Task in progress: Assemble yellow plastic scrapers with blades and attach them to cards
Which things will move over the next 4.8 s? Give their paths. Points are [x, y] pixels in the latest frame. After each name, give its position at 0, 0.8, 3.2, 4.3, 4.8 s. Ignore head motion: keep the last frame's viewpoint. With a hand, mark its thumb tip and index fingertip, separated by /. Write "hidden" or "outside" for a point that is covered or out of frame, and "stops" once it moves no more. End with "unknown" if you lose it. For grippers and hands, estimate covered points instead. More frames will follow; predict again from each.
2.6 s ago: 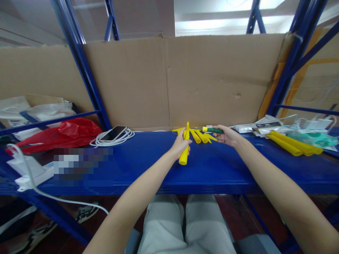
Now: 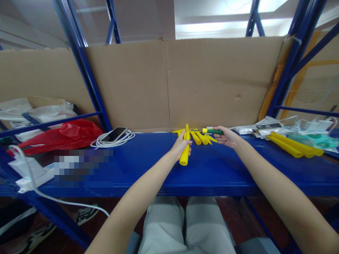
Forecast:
yellow plastic scraper: [186, 146] [186, 143] [191, 143] [193, 147] [194, 149]
green and yellow screwdriver: [210, 131] [209, 136] [205, 146] [216, 146] [215, 146]
left hand: [190, 142]/[185, 129] [190, 141]/[182, 130] [196, 140]/[187, 131] [198, 145]/[194, 137] [198, 148]/[199, 141]
right hand: [212, 128]/[214, 130] [211, 131]/[215, 133] [210, 149]/[208, 146] [219, 148]/[218, 147] [213, 146]/[214, 145]

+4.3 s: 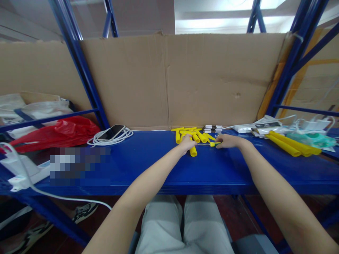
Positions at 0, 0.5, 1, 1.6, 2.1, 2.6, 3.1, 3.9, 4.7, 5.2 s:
yellow plastic scraper: [192, 145] [193, 148] [191, 145] [191, 145] [191, 145] [191, 145] [191, 145] [194, 144] [192, 140] [190, 138]
black and white packaging card: hidden hidden hidden hidden [213, 127] [214, 113] [211, 117] [208, 119] [208, 117] [206, 117]
left hand: [196, 144]/[192, 136] [197, 146]/[198, 140] [194, 140]/[194, 141] [190, 135]/[189, 139] [190, 136]/[188, 139] [189, 134]/[190, 135] [190, 136]/[185, 135] [198, 142]/[194, 147] unknown
right hand: [218, 147]/[216, 145] [211, 144]/[212, 143] [217, 137]/[217, 138] [215, 127]/[216, 124] [216, 127]/[220, 125] [221, 112]/[229, 109] [215, 121]/[222, 119] [213, 122]/[218, 120] [213, 122]/[214, 120] [211, 122]/[212, 120]

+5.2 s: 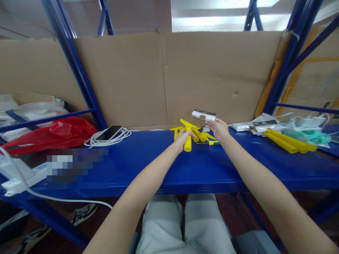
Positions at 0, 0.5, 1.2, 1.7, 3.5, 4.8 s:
yellow plastic scraper: [189, 137] [171, 130] [174, 129] [192, 135] [198, 145] [202, 147]
black and white packaging card: [204, 116] [192, 120] [187, 124] [185, 126] [188, 127] [188, 129]
left hand: [192, 134]/[192, 133] [169, 124]/[170, 123] [171, 124]/[171, 124] [184, 125]/[185, 123] unknown
right hand: [209, 121]/[211, 119] [201, 124]/[202, 123] [195, 128]/[195, 127] [194, 128]/[195, 127] [197, 127]/[200, 127] [191, 137]/[187, 135]

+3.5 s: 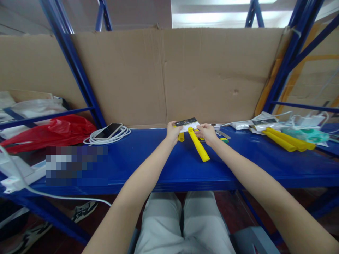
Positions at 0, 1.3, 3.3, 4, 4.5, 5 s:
yellow plastic scraper: [197, 143] [201, 145] hidden [259, 139] stops
black and white packaging card: [187, 125] [188, 126] hidden [244, 130] stops
right hand: [196, 125]/[199, 126] [190, 135]/[186, 133] unknown

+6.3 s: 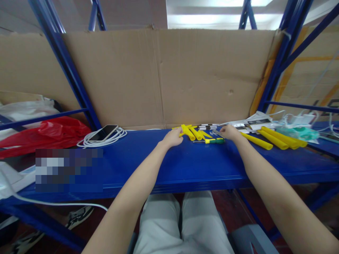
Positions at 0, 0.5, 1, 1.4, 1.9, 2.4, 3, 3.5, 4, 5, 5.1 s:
yellow plastic scraper handle: [180, 134] [188, 139] [188, 139] [188, 140] [188, 140] [188, 141] [190, 141] [190, 141] [191, 140] [177, 139] [176, 138]
metal scraper blade: [219, 133] [220, 134] [220, 134] [220, 132] [215, 127] [204, 131] [203, 137] [203, 139] [203, 139] [197, 130] [195, 130]
left hand: [180, 137]/[182, 133] [187, 142]/[188, 140] [187, 143]/[188, 141] [188, 143]/[189, 141] [187, 143]/[189, 141] [189, 143]/[190, 142] [191, 144]/[192, 142] [193, 144]/[194, 143] [193, 143]/[194, 141] [188, 137]/[197, 131] [187, 136]/[195, 130]
right hand: [219, 132]/[219, 134] [220, 136]/[223, 137] [219, 135]/[222, 136] [222, 137]/[222, 137] [215, 120]/[217, 124] [201, 124]/[206, 127] [199, 128]/[201, 127] [198, 131]/[198, 129] [198, 131]/[198, 130] [196, 130]/[197, 132] [195, 131]/[196, 134]

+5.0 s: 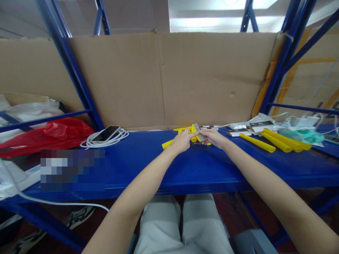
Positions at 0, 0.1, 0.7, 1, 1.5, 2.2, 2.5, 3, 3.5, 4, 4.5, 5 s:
metal scraper blade: [199, 132] [197, 131] [199, 136] [200, 138] [203, 140] [193, 132] [194, 136] stops
small yellow clamp plate: [208, 137] [208, 137] [208, 137] [208, 137] [208, 137] [208, 137] [208, 137] [208, 137] [209, 136] [212, 134] [216, 126] [210, 135]
left hand: [190, 138]/[198, 133] [188, 138]/[197, 132] [190, 140]/[197, 135] [193, 141]/[199, 136] [194, 142]/[202, 137] [187, 136]/[191, 131] [188, 139]/[192, 134] [189, 140]/[193, 134] stops
right hand: [197, 132]/[198, 134] [197, 133]/[198, 135] [197, 137]/[197, 139] [198, 133]/[199, 135] [198, 131]/[201, 135] [212, 135]/[209, 137] [212, 137]/[210, 137] [209, 138]/[210, 138] [211, 138]/[212, 137] [216, 135]/[217, 136] [218, 122]/[218, 123] [208, 131]/[208, 130]

